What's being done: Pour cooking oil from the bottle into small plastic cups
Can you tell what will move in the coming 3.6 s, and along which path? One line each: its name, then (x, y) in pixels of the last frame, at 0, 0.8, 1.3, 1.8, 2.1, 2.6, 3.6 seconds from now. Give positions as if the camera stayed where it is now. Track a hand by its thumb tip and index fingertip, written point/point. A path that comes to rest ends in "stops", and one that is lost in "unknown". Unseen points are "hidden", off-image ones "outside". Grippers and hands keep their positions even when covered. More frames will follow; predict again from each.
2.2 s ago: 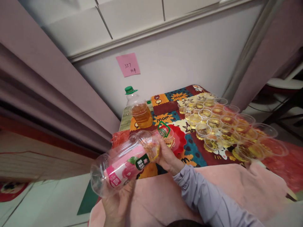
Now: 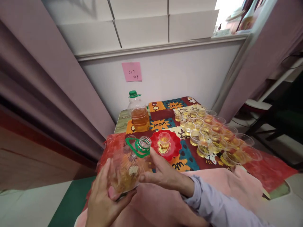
clear oil bottle with pink label and green handle: (131, 165) (127, 169) (127, 170) (128, 171) (129, 172) (128, 173) (128, 160)
small clear plastic cup: (164, 141) (163, 142) (170, 119) (174, 121) stops
small clear plastic cup: (131, 141) (131, 141) (131, 141) (131, 141) (131, 141) (129, 144) (162, 145)
left hand: (133, 187)/(107, 161) (132, 188)/(103, 166) (132, 188)/(102, 165) unknown
right hand: (136, 179)/(135, 151) (163, 144)/(158, 133) (169, 121)/(166, 108) (173, 122)/(173, 114) (169, 122)/(169, 114) (134, 148)/(133, 146) (156, 156)/(158, 142)

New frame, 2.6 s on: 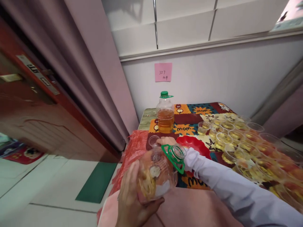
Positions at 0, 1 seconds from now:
clear oil bottle with pink label and green handle: (157, 172) (157, 158)
small clear plastic cup: (154, 142) (194, 152)
left hand: (159, 193)/(135, 164) (160, 178)/(138, 151)
right hand: (158, 146)/(157, 145) (185, 162)/(186, 147)

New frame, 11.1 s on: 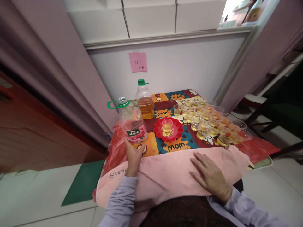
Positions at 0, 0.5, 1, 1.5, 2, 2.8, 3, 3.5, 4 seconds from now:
left hand: (145, 144)/(127, 134) (144, 144)/(126, 135) (144, 143)/(126, 134) (144, 142)/(124, 134) (143, 142)/(125, 134) (158, 143)/(152, 128) (159, 116)/(152, 92) (154, 100)/(150, 74) (159, 98)/(151, 75)
right hand: (192, 171)/(191, 160) (191, 170)/(191, 160) (192, 170)/(191, 160) (193, 172)/(191, 160) (193, 171)/(190, 160) (180, 139)/(180, 118) (177, 108)/(180, 81) (182, 92)/(182, 65) (177, 94)/(180, 73)

